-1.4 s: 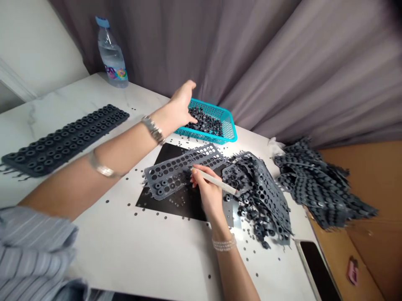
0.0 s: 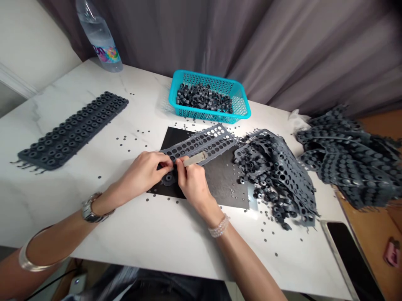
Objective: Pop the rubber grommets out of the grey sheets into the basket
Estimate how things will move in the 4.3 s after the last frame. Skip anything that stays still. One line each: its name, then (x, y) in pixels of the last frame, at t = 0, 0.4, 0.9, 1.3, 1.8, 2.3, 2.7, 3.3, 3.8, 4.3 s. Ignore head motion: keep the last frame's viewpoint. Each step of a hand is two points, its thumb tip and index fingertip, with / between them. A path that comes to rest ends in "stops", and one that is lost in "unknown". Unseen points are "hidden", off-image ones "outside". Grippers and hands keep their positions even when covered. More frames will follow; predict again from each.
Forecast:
long white pen-like tool: (193, 160) (200, 157) (206, 157) (228, 157) (227, 158) (315, 183) (212, 160) (198, 163) (198, 161) (201, 159)
small black rubber grommet: hidden hidden (157, 153) (169, 146) (168, 145) hidden hidden hidden hidden hidden
left hand: (171, 164)/(173, 170) (172, 166)/(174, 170) (165, 146)/(165, 144) (166, 148)/(172, 143) (165, 145)/(167, 144) (232, 157)/(233, 135) (173, 179)/(176, 175) (171, 178)/(174, 179) (149, 166)/(150, 163) (161, 168)/(157, 170)
right hand: (178, 161)/(175, 169) (181, 159)/(177, 170) (186, 154)/(181, 164) (207, 149)/(196, 156) (205, 150)/(196, 158) (290, 151)/(269, 149) (188, 161)/(185, 171) (180, 167)/(178, 179) (180, 167)/(178, 178) (181, 160)/(176, 169)

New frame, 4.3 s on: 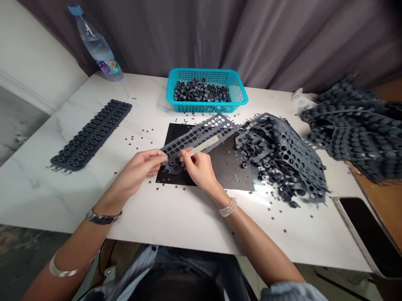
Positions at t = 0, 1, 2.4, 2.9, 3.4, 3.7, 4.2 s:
long white pen-like tool: (201, 147) (190, 151) (248, 141) (255, 134) (198, 158) (353, 104) (291, 154)
grey perforated rubber sheet: (199, 140) (198, 139) (194, 145) (198, 147) (213, 134) (321, 123) (267, 151)
left hand: (165, 159)/(162, 161) (171, 163)/(169, 165) (160, 130)/(170, 124) (192, 130)/(188, 117) (192, 143)/(192, 135) (149, 153)/(150, 141) (99, 178)/(94, 163)
right hand: (183, 150)/(180, 159) (177, 155)/(174, 159) (229, 132)/(224, 139) (258, 127)/(242, 130) (197, 152)/(200, 150) (360, 92)/(348, 97) (292, 157)/(290, 150)

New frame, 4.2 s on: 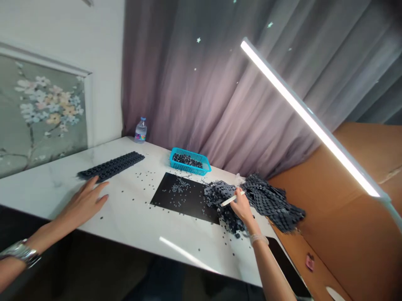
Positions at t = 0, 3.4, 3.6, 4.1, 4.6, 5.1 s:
long white pen-like tool: (232, 199) (217, 194) (213, 195) (211, 196) stops
grey perforated rubber sheet: (220, 195) (231, 199) stops
dark grey sheet full of grommets: (113, 166) (158, 192) stops
left hand: (106, 194)/(108, 183) (188, 199)/(192, 199) (192, 204)/(194, 204) (194, 202)/(193, 207) stops
right hand: (232, 200)/(231, 197) (206, 189)/(203, 194) (202, 193)/(199, 200) (201, 195)/(198, 202) stops

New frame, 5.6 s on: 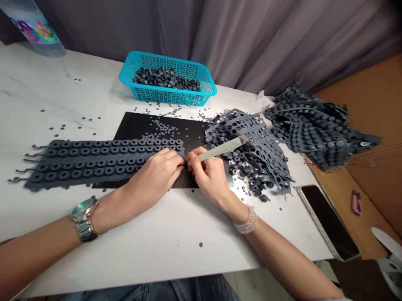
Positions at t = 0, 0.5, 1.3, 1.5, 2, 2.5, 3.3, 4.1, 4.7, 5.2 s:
long white pen-like tool: (219, 150) (214, 150) (243, 144) (267, 137) (294, 140) (218, 144) (215, 143) (240, 138) (309, 134) (234, 145)
dark grey sheet full of grommets: (108, 162) (109, 162) (110, 161) (110, 161) (110, 161) (111, 162) (113, 162) (116, 163) stops
small black rubber grommet: hidden hidden hidden hidden hidden hidden hidden (178, 147) (211, 136) hidden
left hand: (182, 164)/(183, 171) (178, 164)/(183, 168) (168, 150)/(171, 148) (170, 153)/(172, 152) (196, 130)/(202, 118) (181, 157)/(186, 155) (181, 154)/(182, 161) (177, 145)/(179, 145) (208, 141)/(217, 138) (178, 163)/(183, 165)
right hand: (192, 153)/(188, 166) (190, 155)/(188, 165) (209, 140)/(202, 153) (227, 131)/(218, 141) (249, 124)/(238, 130) (195, 145)/(191, 155) (191, 150)/(191, 160) (210, 135)/(204, 146) (263, 120)/(252, 125) (204, 145)/(199, 158)

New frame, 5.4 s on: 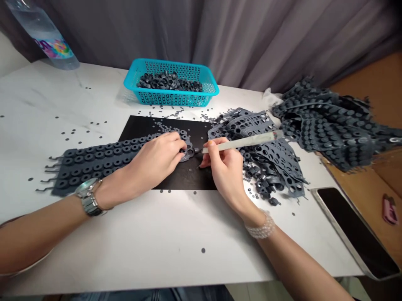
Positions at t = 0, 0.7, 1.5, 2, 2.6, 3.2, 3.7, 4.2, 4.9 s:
long white pen-like tool: (240, 143) (223, 140) (216, 138) (247, 131) (219, 143) (216, 141) (211, 142) (226, 139) (316, 144)
small black rubber grommet: hidden hidden (186, 148) (174, 132) hidden hidden hidden hidden hidden
left hand: (182, 152)/(185, 154) (184, 154)/(187, 155) (182, 143)/(185, 148) (171, 133)/(173, 132) (179, 144)/(178, 147) (178, 155)/(178, 158) (180, 156)/(180, 164) (174, 140)/(172, 144) (198, 113)/(200, 107)
right hand: (209, 140)/(204, 154) (196, 142)/(193, 153) (193, 145)/(191, 155) (220, 133)/(216, 142) (193, 142)/(189, 153) (190, 145)/(189, 159) (187, 148)/(187, 160) (197, 139)/(193, 151) (262, 114)/(253, 122)

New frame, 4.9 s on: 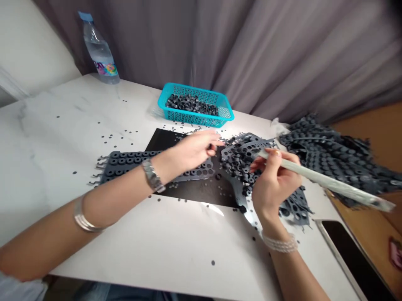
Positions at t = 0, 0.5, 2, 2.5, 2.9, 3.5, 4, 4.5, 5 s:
long white pen-like tool: (320, 179) (271, 169) (220, 163) (218, 162) (222, 161) (233, 162) (219, 161) (215, 161) (213, 161)
dark grey sheet full of grommets: (157, 166) (157, 166) (140, 171) (143, 171) (144, 169) (144, 169) (144, 169) (147, 171) (146, 172)
small black rubber grommet: hidden hidden hidden hidden (169, 146) (179, 151) hidden hidden hidden
right hand: (276, 148)/(268, 152) (240, 155)/(234, 158) (199, 161)/(196, 174) (196, 162)/(196, 177) (199, 161)/(195, 173) (210, 157)/(202, 165) (195, 162)/(191, 172) (192, 163)/(188, 174) (192, 164)/(188, 173)

